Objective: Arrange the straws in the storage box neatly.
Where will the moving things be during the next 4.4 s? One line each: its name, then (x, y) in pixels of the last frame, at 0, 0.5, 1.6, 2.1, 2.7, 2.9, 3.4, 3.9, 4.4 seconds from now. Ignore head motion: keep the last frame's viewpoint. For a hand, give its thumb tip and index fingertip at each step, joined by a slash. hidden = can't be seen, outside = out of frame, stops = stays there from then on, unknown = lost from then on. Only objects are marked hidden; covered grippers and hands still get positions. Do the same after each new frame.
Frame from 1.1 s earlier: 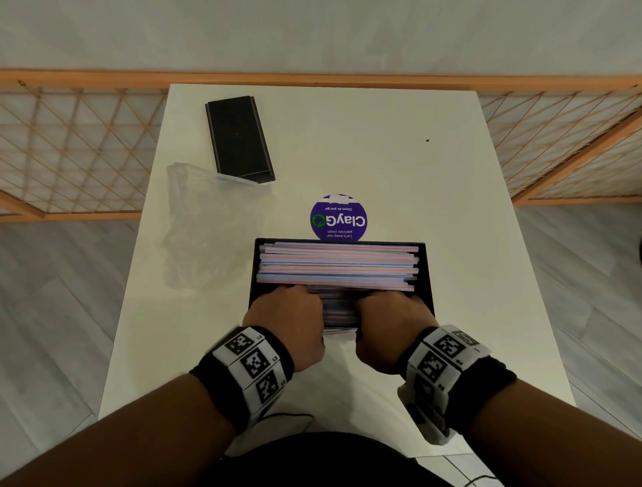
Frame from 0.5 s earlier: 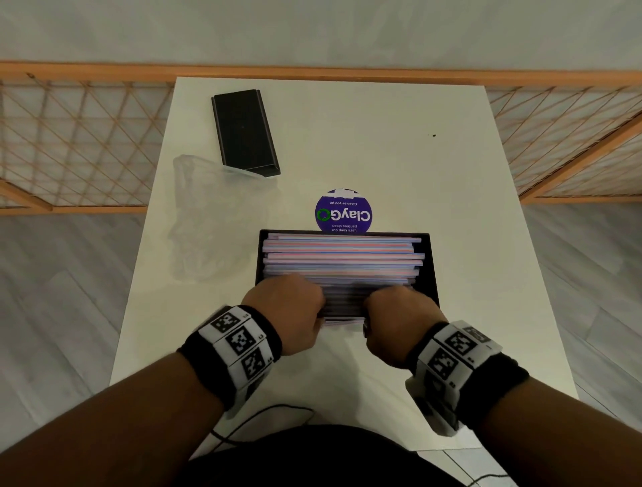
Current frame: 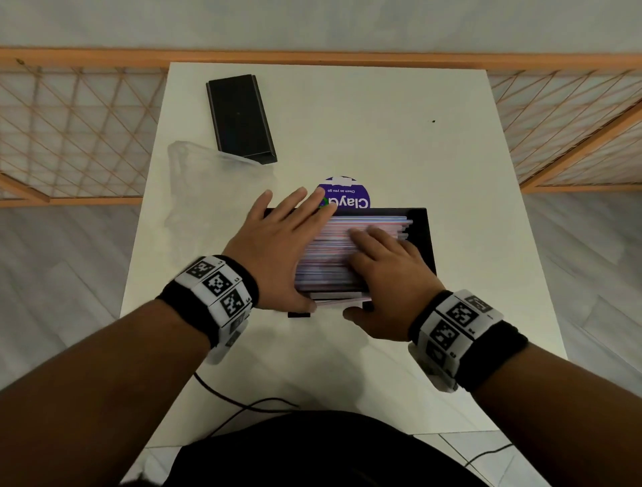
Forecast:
black storage box: (346, 255) (351, 252) (346, 252) (351, 252) (348, 251) (350, 251) (346, 243) (337, 193) (341, 229)
bunch of pink and blue straws: (338, 251) (341, 252) (338, 253) (341, 252) (332, 249) (336, 249) (338, 244) (333, 197) (334, 232)
single striped straw: (339, 302) hidden (338, 307) (331, 321) hidden hidden hidden hidden hidden
left hand: (322, 308)/(330, 206) (317, 234)/(318, 230) (324, 248)/(326, 207) (307, 259)/(301, 253) (276, 206)/(280, 190) (279, 214)/(267, 183) (249, 183)/(285, 213) (226, 158)/(277, 175) (254, 170)/(281, 203)
right hand: (345, 317)/(347, 263) (340, 312)/(338, 303) (336, 341)/(341, 335) (360, 331)/(360, 329) (301, 323)/(319, 256) (307, 320)/(319, 276) (423, 232)/(422, 247) (429, 152)/(428, 170) (412, 219)/(411, 215)

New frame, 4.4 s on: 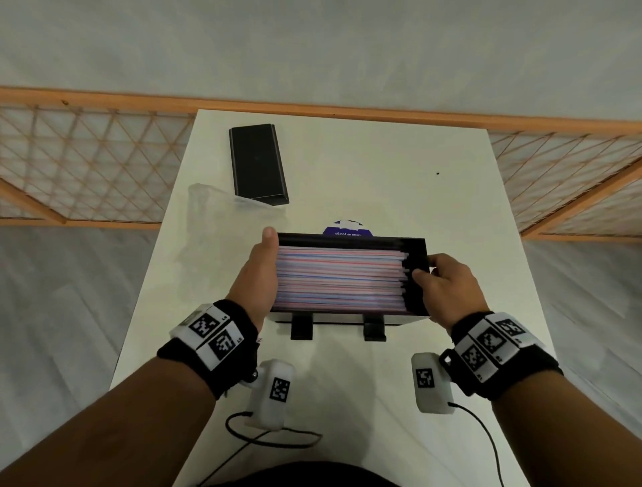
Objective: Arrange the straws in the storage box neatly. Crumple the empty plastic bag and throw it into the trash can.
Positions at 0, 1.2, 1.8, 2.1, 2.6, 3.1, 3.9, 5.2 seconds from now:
bunch of pink and blue straws: (341, 279) (341, 278) (341, 278) (342, 280) (338, 280) (335, 277) (328, 290) (328, 290)
clear plastic bag: (226, 241) (226, 241) (226, 241) (226, 241) (226, 241) (226, 241) (223, 202) (318, 233)
left hand: (270, 221)/(292, 248) (327, 231)/(328, 258) (336, 261)/(338, 282) (334, 277)/(337, 283) (332, 259)/(333, 267) (309, 232)/(314, 247) (232, 217)/(229, 240) (336, 264)/(315, 183)
right hand: (416, 270)/(416, 266) (356, 246)/(357, 258) (355, 247)/(348, 253) (359, 250)/(346, 249) (354, 249)/(346, 253) (350, 264)/(351, 275) (340, 226)/(333, 201) (309, 226)/(311, 264)

